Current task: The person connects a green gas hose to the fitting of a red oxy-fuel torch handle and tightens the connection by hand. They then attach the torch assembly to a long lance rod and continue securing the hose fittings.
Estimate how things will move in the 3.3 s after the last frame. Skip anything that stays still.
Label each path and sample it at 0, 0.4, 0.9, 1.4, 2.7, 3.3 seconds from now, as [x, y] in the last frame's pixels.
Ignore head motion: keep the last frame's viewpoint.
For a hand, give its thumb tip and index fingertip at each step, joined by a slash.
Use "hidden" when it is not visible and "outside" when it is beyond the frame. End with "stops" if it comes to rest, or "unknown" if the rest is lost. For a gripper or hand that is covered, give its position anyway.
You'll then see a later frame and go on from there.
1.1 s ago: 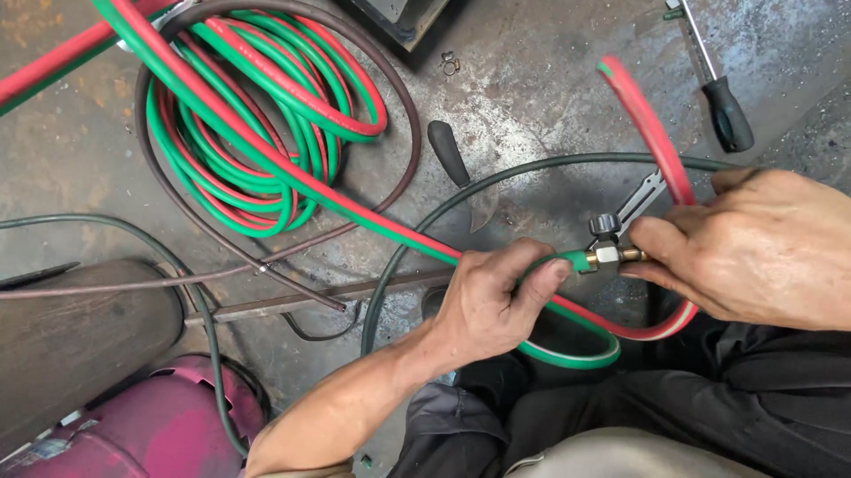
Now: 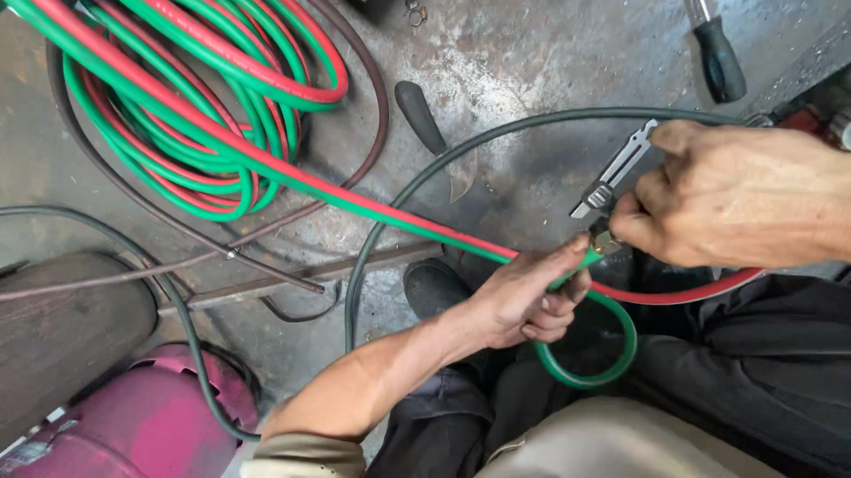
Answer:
red oxy-fuel torch handle: [612, 232] [619, 225] [628, 194] [699, 156] [656, 230] [687, 215]
green and red twin gas hose: [582, 262] [558, 230] [539, 215] [661, 141] [633, 231] [660, 215]
left hand: [566, 244]/[566, 295] [546, 252]/[543, 222] [511, 237]/[501, 214] [626, 162]/[642, 100] [662, 252]/[646, 214] [646, 234]/[644, 209]
right hand: [679, 227]/[665, 211] [633, 257]/[631, 226] [638, 224]/[658, 198] [683, 198]/[708, 185] [672, 261]/[684, 222] [703, 247]/[722, 216]

